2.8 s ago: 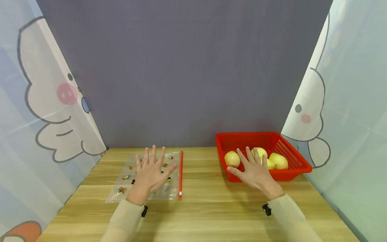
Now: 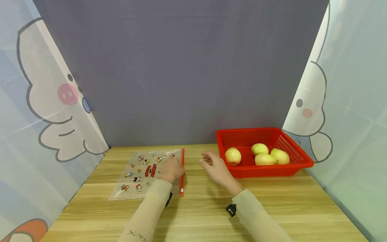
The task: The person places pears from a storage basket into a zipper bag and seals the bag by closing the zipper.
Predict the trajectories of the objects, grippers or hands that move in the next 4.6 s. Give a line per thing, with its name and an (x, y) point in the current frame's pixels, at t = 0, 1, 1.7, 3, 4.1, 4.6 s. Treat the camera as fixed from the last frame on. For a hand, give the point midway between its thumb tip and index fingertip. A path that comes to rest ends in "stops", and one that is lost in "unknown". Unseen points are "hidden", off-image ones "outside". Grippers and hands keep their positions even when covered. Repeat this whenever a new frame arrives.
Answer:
clear zipper bag with red zip: (150, 173) (157, 172) (163, 172) (182, 168) (186, 167) (185, 165)
left hand: (179, 171) (182, 173) (185, 173) (182, 160) (178, 154) (171, 155)
right hand: (200, 159) (193, 170) (193, 174) (199, 173) (200, 168) (206, 166)

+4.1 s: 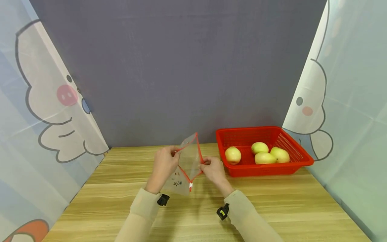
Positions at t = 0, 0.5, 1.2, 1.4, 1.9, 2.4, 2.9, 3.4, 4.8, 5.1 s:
left hand: (178, 154) (170, 154) (175, 154) (176, 152) (180, 151) stops
right hand: (199, 168) (206, 165) (207, 164) (206, 163) (207, 161) (218, 148) (233, 142) (244, 144) (256, 158) (255, 160)

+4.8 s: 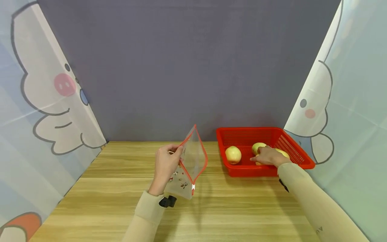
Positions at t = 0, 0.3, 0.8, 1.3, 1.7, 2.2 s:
yellow pear: (263, 161) (262, 159) (261, 159) (259, 156) (258, 153) (255, 151)
right hand: (256, 159) (256, 161) (256, 161) (254, 154) (253, 151) (251, 148)

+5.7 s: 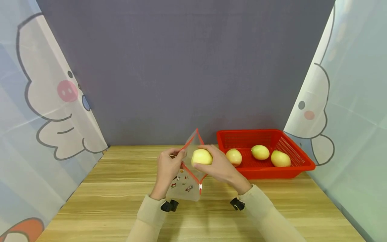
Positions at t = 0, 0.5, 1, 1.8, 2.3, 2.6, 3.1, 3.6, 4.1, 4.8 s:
yellow pear: (202, 160) (181, 177) stops
right hand: (194, 158) (198, 158) (200, 159) (215, 150) (222, 143) (225, 142) (228, 145) (228, 151) (230, 159) (236, 162)

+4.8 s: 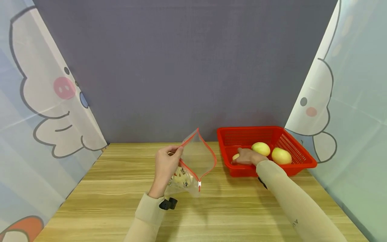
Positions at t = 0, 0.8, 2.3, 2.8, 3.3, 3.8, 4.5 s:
yellow pear: (241, 159) (243, 156) (235, 146) (231, 145) (227, 146) (219, 147) (210, 152)
right hand: (236, 160) (238, 152) (230, 144) (225, 142) (221, 142) (213, 144) (203, 149)

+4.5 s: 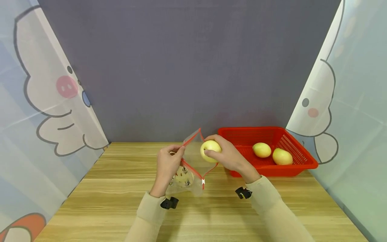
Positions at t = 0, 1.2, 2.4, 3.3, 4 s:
yellow pear: (183, 175) (179, 167) (180, 164) stops
yellow pear: (211, 151) (184, 177) stops
right hand: (204, 148) (200, 150) (217, 144) (244, 138) (260, 141)

